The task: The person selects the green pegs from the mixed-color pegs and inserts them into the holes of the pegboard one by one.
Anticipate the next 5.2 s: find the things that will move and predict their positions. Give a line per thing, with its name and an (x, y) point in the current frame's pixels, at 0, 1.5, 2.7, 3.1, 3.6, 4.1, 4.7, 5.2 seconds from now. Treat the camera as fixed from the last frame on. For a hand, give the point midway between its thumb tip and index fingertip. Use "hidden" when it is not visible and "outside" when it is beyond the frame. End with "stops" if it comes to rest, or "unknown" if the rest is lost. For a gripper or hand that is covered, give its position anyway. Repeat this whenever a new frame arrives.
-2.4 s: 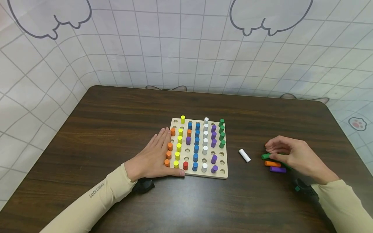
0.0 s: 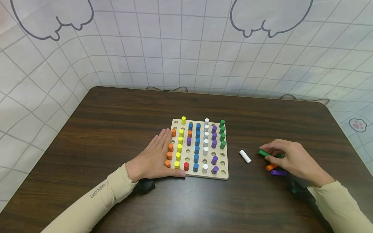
green peg: (264, 153) (255, 145) (240, 144) (234, 147) (228, 150) (225, 152) stops
right hand: (259, 152) (251, 146) (237, 143) (232, 146) (226, 148) (224, 151) stops

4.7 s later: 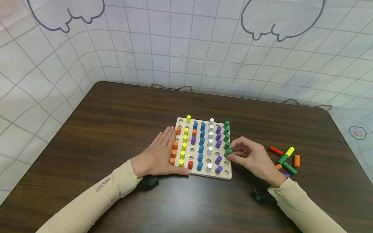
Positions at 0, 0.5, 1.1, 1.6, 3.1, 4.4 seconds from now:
right hand: (227, 152) (228, 151) (242, 147) (258, 145) (283, 160) (279, 164)

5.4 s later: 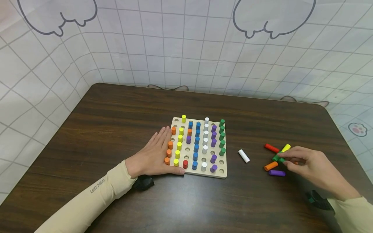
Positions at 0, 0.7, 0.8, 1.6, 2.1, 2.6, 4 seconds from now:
green peg: (284, 162) (283, 161) (283, 162) (278, 155) (271, 155) (263, 155) (237, 158)
right hand: (276, 159) (275, 159) (275, 159) (270, 155) (264, 156) (257, 155) (234, 155)

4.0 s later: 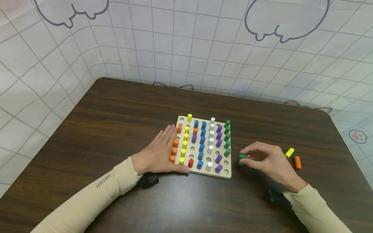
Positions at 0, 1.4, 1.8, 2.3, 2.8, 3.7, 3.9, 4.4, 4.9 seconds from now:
green peg: (242, 159) (229, 160) stops
right hand: (239, 156) (228, 157) (227, 158) (227, 159) (228, 158) (239, 155) (245, 153) (262, 149) (276, 148)

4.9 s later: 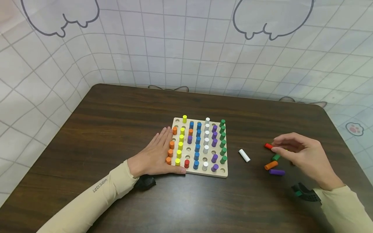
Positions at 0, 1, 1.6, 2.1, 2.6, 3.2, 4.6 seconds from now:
right hand: (271, 145) (276, 148) (273, 153) (274, 154) (272, 156) (271, 156) (273, 153)

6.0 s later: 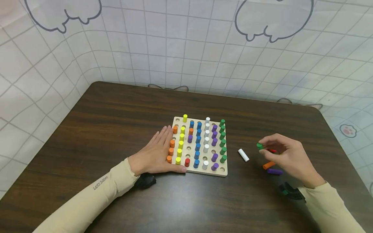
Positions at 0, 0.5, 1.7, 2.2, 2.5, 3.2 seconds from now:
green peg: (261, 147) (249, 149) (230, 155) (229, 157) (227, 162) (225, 167)
right hand: (257, 147) (246, 147) (228, 154) (227, 156) (226, 159) (224, 165)

